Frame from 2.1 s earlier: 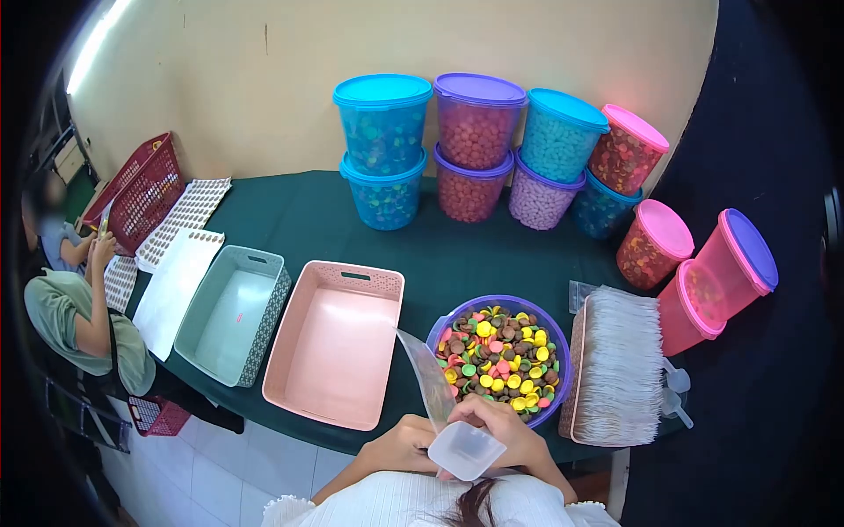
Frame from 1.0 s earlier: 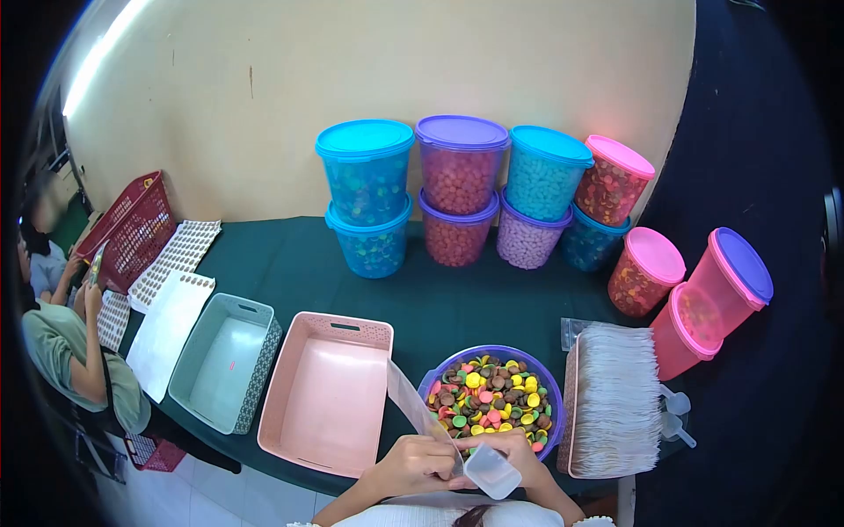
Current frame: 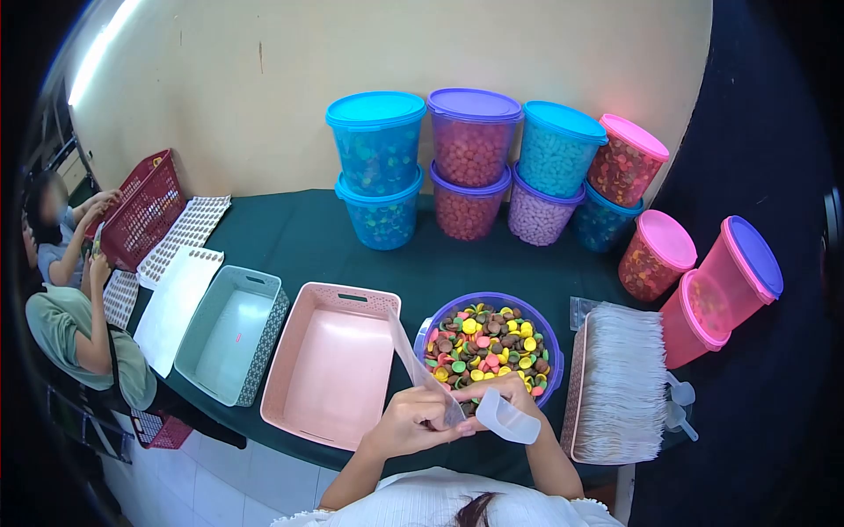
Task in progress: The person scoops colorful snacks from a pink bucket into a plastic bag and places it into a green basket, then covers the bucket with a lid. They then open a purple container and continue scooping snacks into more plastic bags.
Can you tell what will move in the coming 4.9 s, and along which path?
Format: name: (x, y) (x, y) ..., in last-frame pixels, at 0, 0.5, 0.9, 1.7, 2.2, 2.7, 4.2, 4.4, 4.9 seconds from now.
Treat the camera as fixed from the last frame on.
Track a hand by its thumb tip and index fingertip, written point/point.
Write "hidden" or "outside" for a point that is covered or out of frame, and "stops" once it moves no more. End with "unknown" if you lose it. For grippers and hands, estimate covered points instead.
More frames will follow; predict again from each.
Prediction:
clear plastic zip bag: (422, 372) (417, 384) (446, 388) (448, 409) (452, 398) (452, 399) (440, 407) (456, 420) (459, 429)
translucent plastic scoop: (508, 416) (514, 438) (547, 436) (535, 419) (552, 377) (554, 391) (524, 418) (536, 441) (514, 469)
left hand: (463, 429)/(430, 428) (423, 430)/(393, 419) (394, 374)/(379, 347) (388, 382)/(383, 398) (387, 390)/(380, 401) (498, 443)/(519, 382) (502, 430)/(489, 369) (505, 437)/(493, 390) (485, 454)/(475, 412)
right hand: (462, 425)/(453, 392) (482, 423)/(475, 397) (509, 417)/(505, 399) (503, 416)/(495, 402) (521, 389)/(525, 377) (518, 406)/(526, 378) (496, 425)/(496, 411) (502, 443)/(495, 424) (495, 467)/(479, 446)

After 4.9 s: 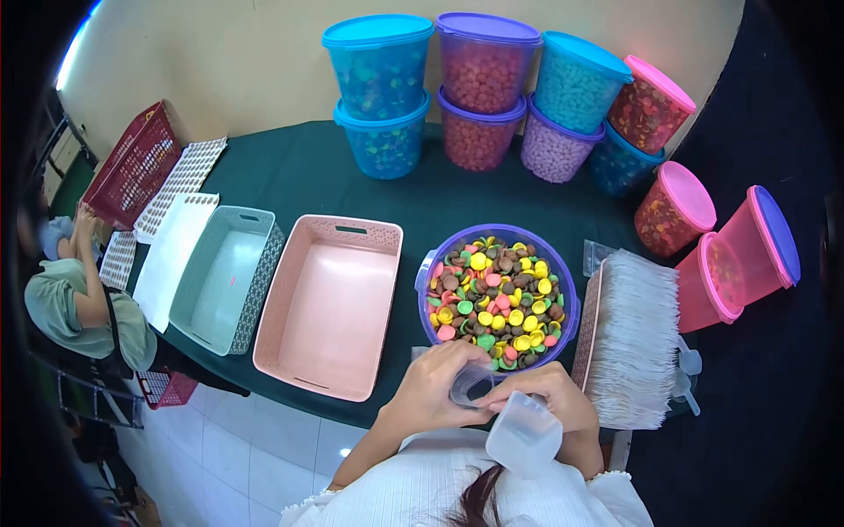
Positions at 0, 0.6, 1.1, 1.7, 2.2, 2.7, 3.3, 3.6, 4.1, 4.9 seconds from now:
clear plastic zip bag: (464, 379) (465, 404) (448, 390) (450, 386) (452, 385) (452, 384) (451, 381) (452, 385) (434, 385) (422, 388)
translucent plastic scoop: (525, 431) (555, 409) (572, 329) (558, 340) (551, 319) (548, 297) (544, 305) (540, 315) (553, 333) (553, 333)
left hand: (492, 410)/(483, 359) (475, 436)/(481, 365) (464, 418)/(459, 349) (465, 415)/(461, 347) (468, 414)/(461, 347) (468, 414)/(464, 345) (464, 415)/(464, 343) (463, 423)/(463, 346) (450, 423)/(439, 345) (440, 424)/(423, 345)
right hand: (503, 427)/(486, 401) (533, 427)/(538, 383) (569, 344)/(594, 309) (557, 373)/(586, 347) (542, 350)/(573, 306) (558, 325)/(565, 283) (561, 322)/(552, 284) (538, 349)/(558, 302) (547, 277)/(550, 252) (490, 298)/(480, 266)

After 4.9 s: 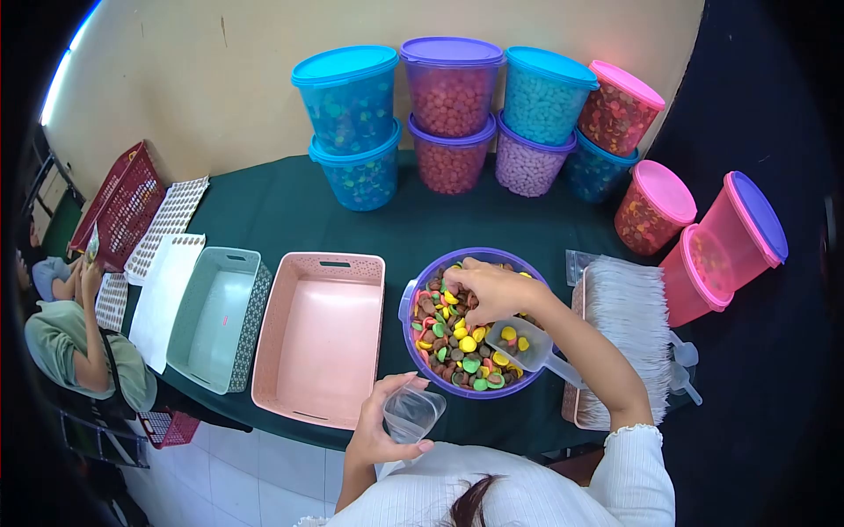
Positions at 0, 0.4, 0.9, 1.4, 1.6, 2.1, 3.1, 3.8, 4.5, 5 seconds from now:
clear plastic zip bag: (413, 415) (425, 419) (435, 425) (435, 417) (435, 419) (410, 389) (436, 379) (436, 390) (443, 403) (422, 442)
translucent plastic scoop: (526, 347) (526, 347) (526, 347) (526, 347) (526, 347) (541, 345) (510, 339) (492, 359) (455, 390) (442, 428)
left hand: (433, 447)/(409, 374) (445, 452)/(422, 378) (454, 459)/(437, 385) (453, 452)/(435, 377) (454, 452)/(436, 377) (439, 423)/(396, 347) (459, 409)/(428, 343) (458, 418)/(424, 355) (473, 431)/(440, 359) (400, 453)/(470, 437)
right hand: (471, 323)/(459, 293) (507, 339)/(494, 331) (462, 349)/(451, 327) (515, 334)/(506, 324) (545, 353)/(536, 337) (572, 380)/(588, 355) (587, 328)/(572, 334) (577, 310)/(567, 323) (487, 345)/(475, 359) (477, 431)/(469, 427)

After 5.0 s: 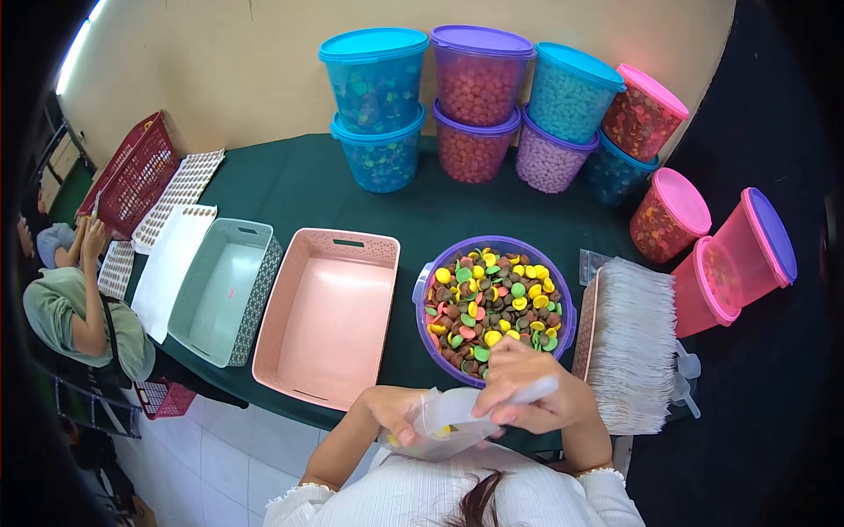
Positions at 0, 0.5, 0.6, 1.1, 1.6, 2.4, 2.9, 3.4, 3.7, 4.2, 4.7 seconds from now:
clear plastic zip bag: (429, 430) (422, 399) (403, 385) (404, 388) (409, 380) (402, 391) (392, 401) (394, 402) (392, 402) (411, 396) (434, 382)
translucent plastic scoop: (464, 414) (614, 317) (609, 305) (569, 294) (564, 294) (575, 306) (575, 306) (575, 306) (575, 306) (558, 306) (562, 289)
left hand: (407, 439)/(477, 428) (395, 409)/(456, 376) (375, 394)/(426, 343) (348, 377)/(420, 343) (355, 367)/(430, 339) (353, 379)/(423, 351) (338, 397)/(410, 360) (341, 399)/(406, 360) (342, 400)/(407, 362) (369, 390)/(433, 357) (375, 315)/(473, 341)
right hand: (491, 421)/(483, 416) (659, 295)/(635, 316) (630, 284)/(618, 302) (568, 286)/(572, 296) (595, 293)/(577, 302) (605, 306)/(624, 292) (503, 314)/(500, 297) (544, 321)/(546, 315) (578, 311)/(582, 297) (615, 307)/(593, 307) (622, 278)/(609, 275)

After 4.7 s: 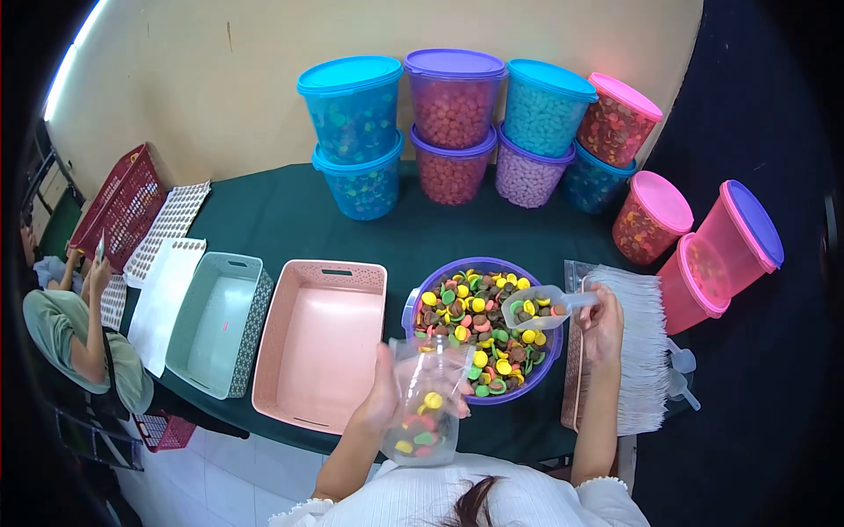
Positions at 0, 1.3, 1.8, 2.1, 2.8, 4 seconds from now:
clear plastic zip bag: (427, 402) (464, 395) (451, 395) (419, 411) (390, 396) (397, 388)
translucent plastic scoop: (541, 307) (473, 311) (453, 348) (471, 316) (474, 240) (471, 286)
left hand: (367, 343)/(461, 361) (413, 319)/(499, 327) (402, 342)/(483, 344) (365, 374)/(447, 379) (332, 356)/(404, 358) (336, 348)/(410, 355)
right hand: (604, 287)/(591, 285) (479, 194)/(480, 226) (451, 251)/(454, 267) (512, 203)/(506, 220) (493, 207)/(494, 201) (468, 248)/(480, 277)

